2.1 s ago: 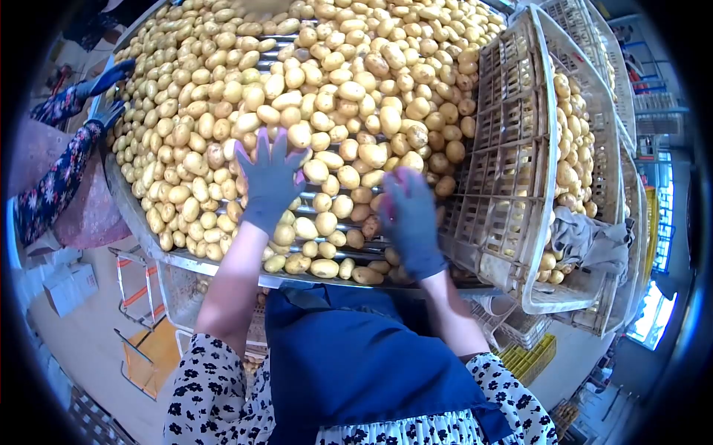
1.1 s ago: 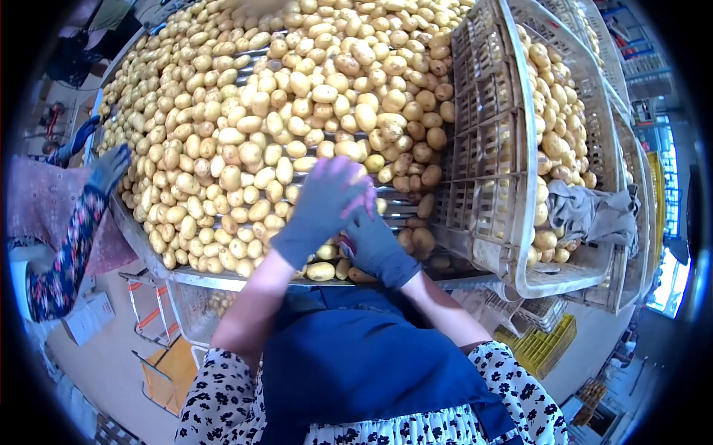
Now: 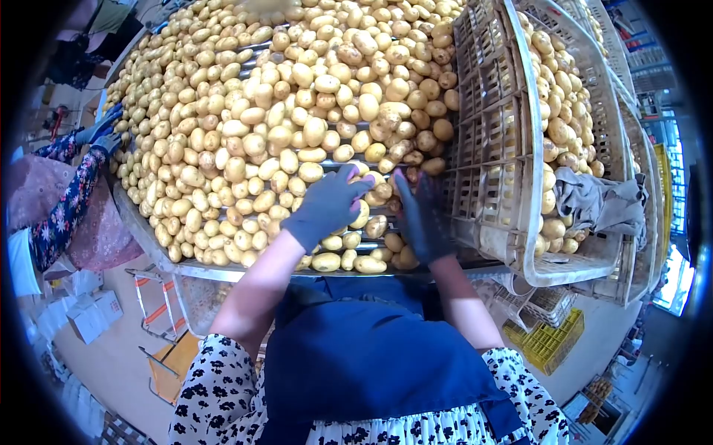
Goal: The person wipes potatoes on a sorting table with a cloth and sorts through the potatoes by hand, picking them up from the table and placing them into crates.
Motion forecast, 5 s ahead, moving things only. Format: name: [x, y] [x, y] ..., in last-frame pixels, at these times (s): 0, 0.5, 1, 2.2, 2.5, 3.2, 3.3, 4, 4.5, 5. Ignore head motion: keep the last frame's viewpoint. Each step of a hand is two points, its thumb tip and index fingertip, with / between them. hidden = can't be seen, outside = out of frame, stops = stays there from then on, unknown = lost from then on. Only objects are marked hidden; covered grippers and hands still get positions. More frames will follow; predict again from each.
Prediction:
handful of blemished potatoes: [359, 184] [328, 190] [300, 223] [253, 257] [223, 309] [225, 286] [186, 297] hidden hidden hidden
left hand: [357, 200]/[372, 175] [323, 171]/[343, 169] [281, 193]/[305, 192] [226, 237]/[247, 230] [218, 298]/[230, 287] [203, 275]/[210, 270] [173, 296]/[179, 296] [316, 233]/[304, 206] [269, 177]/[276, 163] [297, 214]/[307, 200]
right hand: [405, 202]/[403, 169] [400, 190]/[403, 168] [389, 211]/[371, 191] [335, 179]/[314, 178] [328, 184]/[305, 191] [284, 252]/[279, 210] [324, 235]/[320, 201] [331, 236]/[330, 194] [346, 149]/[346, 121] [378, 169]/[385, 151]

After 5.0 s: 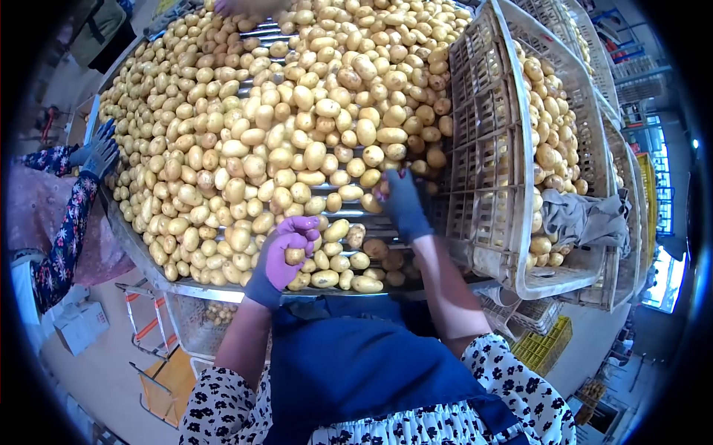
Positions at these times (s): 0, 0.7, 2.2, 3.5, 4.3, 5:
handful of blemished potatoes: [295, 255] [289, 246] [291, 251] [295, 250] [228, 332] hidden
left hand: [300, 237]/[310, 223] [262, 224]/[292, 226] [268, 230]/[296, 215] [272, 226]/[299, 212] [237, 330]/[222, 303] [269, 275]/[254, 257]
right hand: [374, 192]/[382, 175] [389, 169]/[403, 144] [382, 166]/[391, 151] [385, 192]/[390, 176] [237, 344]/[219, 327] [389, 266]/[382, 237]

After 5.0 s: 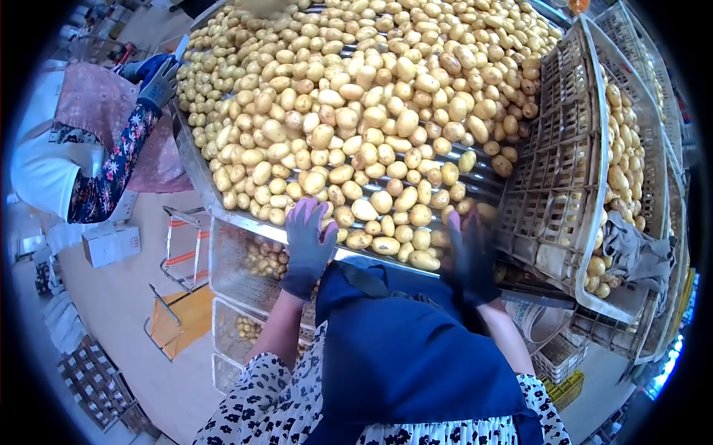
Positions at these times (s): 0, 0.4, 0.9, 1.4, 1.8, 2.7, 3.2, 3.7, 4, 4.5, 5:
left hand: [333, 225]/[324, 203] [359, 220]/[350, 193] [358, 213]/[347, 176] [367, 186]/[369, 179] [369, 185]/[372, 182] [395, 225]/[394, 212] [344, 187]/[343, 182] [358, 215]/[362, 203] [310, 187]/[309, 174] [298, 160]/[278, 142] [315, 180]/[301, 171]
right hand: [452, 249]/[455, 216] [428, 225]/[432, 185] [379, 232]/[375, 224] [448, 188]/[448, 173] [412, 201]/[414, 199] [418, 183]/[424, 153] [451, 205]/[456, 185] [418, 228]/[414, 209] [444, 207]/[441, 189] [439, 208]/[439, 186] [440, 205]/[438, 183]

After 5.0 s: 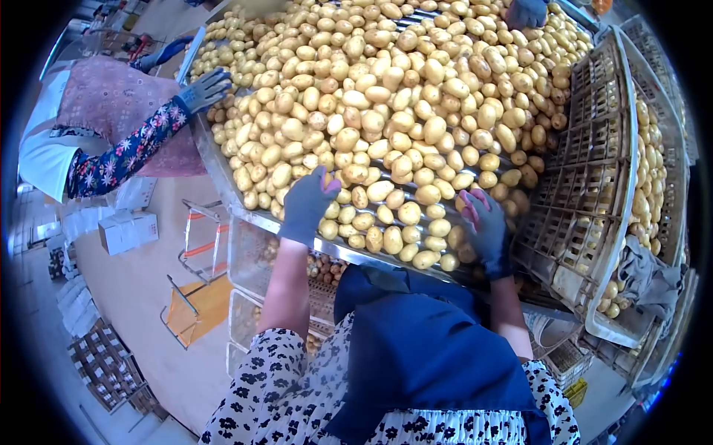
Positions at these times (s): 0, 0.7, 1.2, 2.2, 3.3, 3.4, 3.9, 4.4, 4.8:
handful of yellow potatoes: [329, 180] [399, 212] [262, 217] hidden hidden hidden hidden hidden hidden
left hand: [339, 184]/[324, 173] [409, 221]/[401, 208] [247, 211]/[258, 199] [377, 156]/[353, 121] [423, 130]/[421, 115] [409, 150]/[402, 125] [394, 232]/[387, 225] [385, 228]/[377, 220] [391, 228]/[383, 228]
right hand: [463, 214]/[463, 192] [460, 214]/[461, 194] [463, 215]/[460, 195] [462, 211]/[470, 189] [464, 210]/[466, 207] [453, 209]/[456, 202] [450, 209]/[454, 191] [459, 254]/[462, 242] [469, 263]/[479, 248]

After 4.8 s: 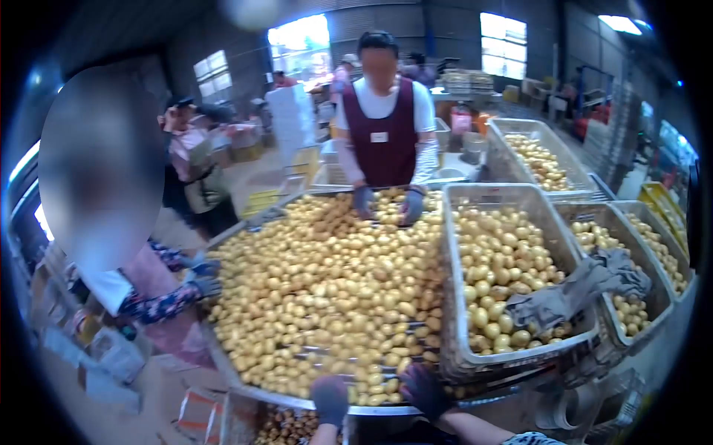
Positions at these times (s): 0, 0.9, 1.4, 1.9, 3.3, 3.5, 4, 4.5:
small yellow potato: hidden hidden hidden hidden [333, 354] [332, 353] [316, 362] hidden
left hand: [343, 384]/[339, 386] [353, 374]/[339, 353] [384, 296]/[380, 282] [341, 332]/[336, 329] [338, 343]/[345, 337] [338, 336]/[346, 334] [320, 345]/[330, 342] [272, 372]/[271, 369]
right hand: [405, 390]/[405, 376] [382, 360]/[391, 336] [341, 355]/[336, 351] [371, 280]/[369, 270] [428, 308]/[433, 303] [399, 318]/[408, 300] [371, 325]/[367, 320] [376, 322]/[377, 316]

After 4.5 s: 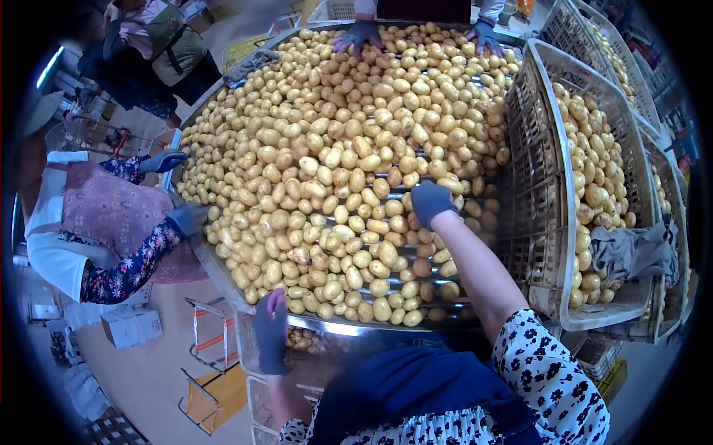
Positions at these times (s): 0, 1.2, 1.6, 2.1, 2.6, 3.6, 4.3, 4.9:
left hand: [286, 301]/[282, 293] [286, 324]/[301, 313] [286, 303]/[277, 292] [319, 259]/[312, 254] [257, 379]/[251, 379] [279, 192]/[265, 185] [304, 166]/[298, 159] [316, 252]/[306, 236]
right hand: [418, 210]/[418, 200] [340, 317]/[321, 284] [389, 281]/[383, 260] [391, 272]/[385, 256] [411, 253]/[409, 244] [421, 250]/[415, 229] [423, 207]/[416, 185] [436, 226]/[430, 214]

